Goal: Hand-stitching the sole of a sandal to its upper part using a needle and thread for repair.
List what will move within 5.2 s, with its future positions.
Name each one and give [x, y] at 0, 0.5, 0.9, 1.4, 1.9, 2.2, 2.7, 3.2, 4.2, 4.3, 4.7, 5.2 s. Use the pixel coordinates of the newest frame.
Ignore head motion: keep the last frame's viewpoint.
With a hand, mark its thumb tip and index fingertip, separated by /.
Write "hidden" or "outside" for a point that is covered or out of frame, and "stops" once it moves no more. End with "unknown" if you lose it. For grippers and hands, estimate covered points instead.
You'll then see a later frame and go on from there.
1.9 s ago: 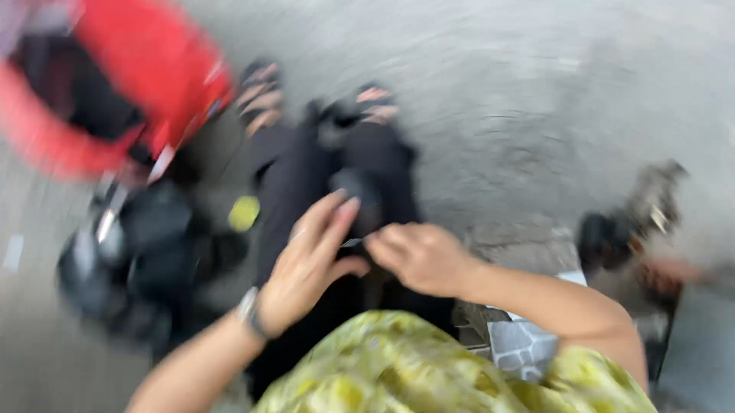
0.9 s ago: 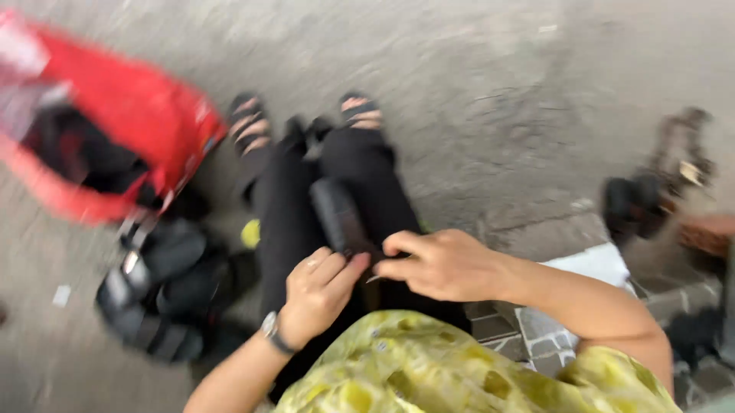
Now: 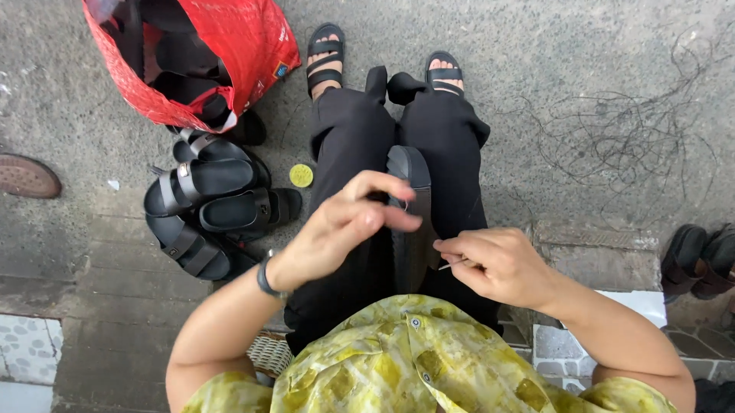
wooden-handled stitching awl: [465, 260] [464, 228] [459, 228] [436, 224] [450, 228] [459, 230] [455, 261] [464, 257] [452, 224] [452, 223] [445, 220] [435, 226]
dark stitching thread: hidden [374, 201] [332, 180] [331, 185] [299, 231] [313, 230] [327, 232] [441, 242] [328, 202] [329, 201] [322, 195] [294, 247]
left hand: [378, 215]/[412, 225] [347, 169]/[360, 131] [408, 243]/[401, 173] [415, 247]/[404, 175] [379, 245]/[393, 238] [413, 233]/[402, 216] [406, 251]/[400, 262] [390, 231]/[406, 241] [411, 250]/[392, 182] [411, 248]/[393, 182] [411, 245]/[398, 173] [367, 255]/[387, 255]
right hand: [452, 251]/[439, 252] [463, 222]/[427, 216] [456, 233]/[425, 213] [437, 227]/[425, 214] [427, 233]/[418, 215] [458, 234]/[424, 219] [456, 262]/[442, 261] [442, 249]/[435, 241] [449, 231]/[420, 215] [451, 231]/[421, 214] [445, 222]/[417, 207] [425, 233]/[422, 212]

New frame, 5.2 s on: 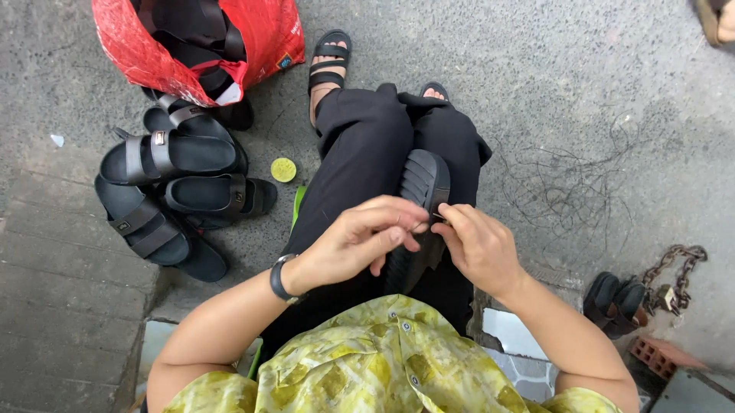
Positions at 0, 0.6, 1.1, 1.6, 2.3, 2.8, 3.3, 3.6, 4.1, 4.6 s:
wooden-handled stitching awl: [448, 220] [489, 241] [488, 261] [463, 220] [438, 212] [450, 222] [467, 223] [460, 243] [533, 234] [473, 234]
dark stitching thread: [326, 216] [344, 218] [371, 191] [399, 208] [337, 187] [329, 202] [331, 209] [350, 207] [442, 211] [474, 185]
left hand: [400, 232]/[418, 235] [429, 229]/[430, 178] [306, 166]/[300, 141] [397, 225]/[401, 177] [417, 235]/[425, 165] [410, 245]/[399, 241] [416, 216]/[418, 198] [427, 220]/[431, 224] [436, 234]/[423, 232] [415, 206]/[422, 180]
right hand: [436, 226]/[440, 205] [497, 247]/[467, 221] [487, 260]/[474, 246] [462, 227]/[438, 205] [440, 218]/[428, 204] [440, 227]/[440, 204] [462, 229]/[439, 209] [471, 243]/[449, 230] [547, 224]/[541, 213] [447, 236]/[451, 205]

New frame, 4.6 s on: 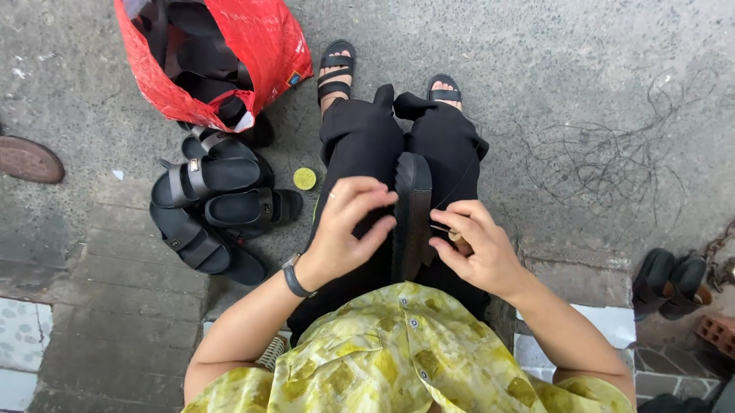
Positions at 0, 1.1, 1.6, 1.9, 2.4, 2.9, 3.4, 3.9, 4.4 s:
black sandal with brown straps: [411, 215] [416, 180] [425, 186] [426, 186] [421, 190] [416, 186] [414, 200] stops
wooden-handled stitching awl: [457, 236] [450, 237] [453, 224] [460, 224] [461, 231] [471, 234] [477, 207] [452, 211] [457, 197]
dark stitching thread: [450, 193] hidden hidden hidden hidden [353, 182] [435, 203] [390, 176] [345, 149]
right hand: [435, 240]/[433, 212] [433, 238]/[430, 234] [440, 223]/[439, 220] [438, 225]/[437, 224] [438, 229]/[439, 226] [436, 238]/[439, 195] [447, 221]/[482, 207] [432, 204]/[424, 200] [453, 202]/[426, 185]

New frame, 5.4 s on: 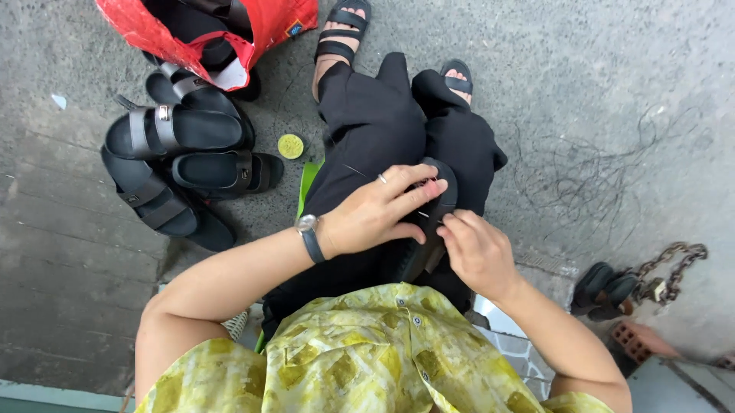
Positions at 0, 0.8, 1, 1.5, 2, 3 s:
wooden-handled stitching awl: [450, 225] [531, 244] [471, 250] [491, 238] [474, 244] [477, 224]
dark stitching thread: [358, 173] [342, 204] [363, 210] [461, 221] [431, 199] [368, 150]
left hand: [430, 240]/[439, 184] [435, 229]/[442, 212] [438, 237]/[432, 244] [424, 235]/[415, 198] [448, 68]/[438, 127] [434, 225]/[436, 186]
right hand: [439, 231]/[446, 215] [520, 246]/[490, 224] [475, 258]/[457, 241] [456, 259]/[482, 198] [457, 230]/[449, 223] [478, 227]/[451, 204]

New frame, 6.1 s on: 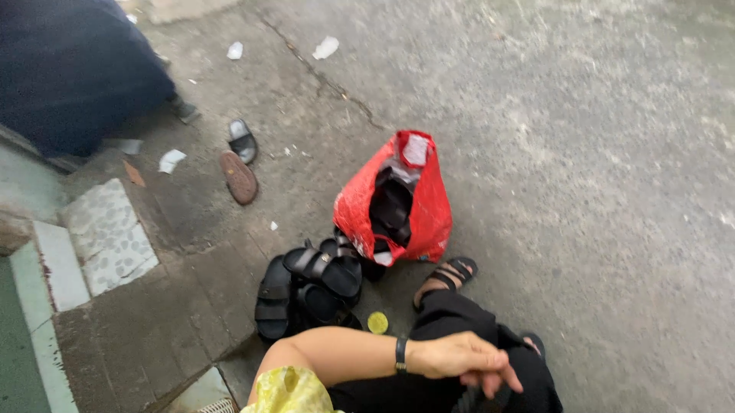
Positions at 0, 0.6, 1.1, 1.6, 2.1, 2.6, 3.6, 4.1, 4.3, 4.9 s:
black sandal with brown straps: [471, 399] [485, 390] [486, 392] [488, 392] [487, 395] [480, 386] [494, 390] [485, 394] stops
wooden-handled stitching awl: hidden outside outside outside [501, 408] [506, 407] outside outside [528, 411] [519, 407]
dark stitching thread: hidden [459, 315] [454, 320] [453, 321] [453, 322] [410, 340] [527, 398] [491, 366] [479, 354] [445, 325]
left hand: [506, 359]/[495, 393] [487, 394]/[499, 353] [486, 404]/[499, 362] [484, 402]/[498, 362] [484, 403]/[499, 363] [474, 379]/[481, 371] [485, 400]/[487, 379] [518, 294]/[522, 325] [480, 289]/[465, 285] [489, 395]/[497, 366]
right hand: [485, 388]/[480, 384] outside/[509, 400] outside/[504, 390] outside/[503, 391] outside/[496, 394] [493, 407]/[502, 396] outside outside/[503, 401] outside/[513, 393] outside/[502, 389]

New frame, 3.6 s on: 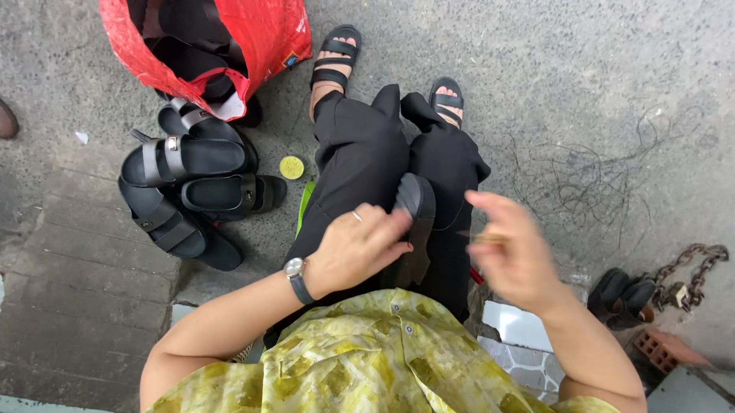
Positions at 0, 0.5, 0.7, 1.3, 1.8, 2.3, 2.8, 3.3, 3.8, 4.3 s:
wooden-handled stitching awl: [491, 240] [460, 243] [455, 222] [445, 220] [428, 221] [528, 241] [493, 251] [515, 259] [461, 264] [462, 265]
dark stitching thread: [450, 220] [402, 205] [384, 200] [332, 184] [334, 194] [336, 204] [333, 205] [336, 207] [340, 210] [447, 252]
left hand: [409, 242]/[403, 222] [399, 97]/[419, 138] [350, 111]/[327, 117] [412, 231]/[408, 198] [384, 238]/[398, 236] [422, 226]/[444, 208] [408, 237]/[397, 250] [408, 240]/[395, 252] [415, 244]/[403, 253] [401, 225]/[419, 240]
right hand: [509, 242]/[513, 214] [438, 235]/[427, 228] [452, 232]/[435, 215] [448, 228]/[424, 212] [428, 229]/[423, 213] [520, 224]/[468, 218] [480, 249]/[469, 237] [504, 253]/[486, 256] [455, 262]/[442, 267] [444, 259]/[434, 249]

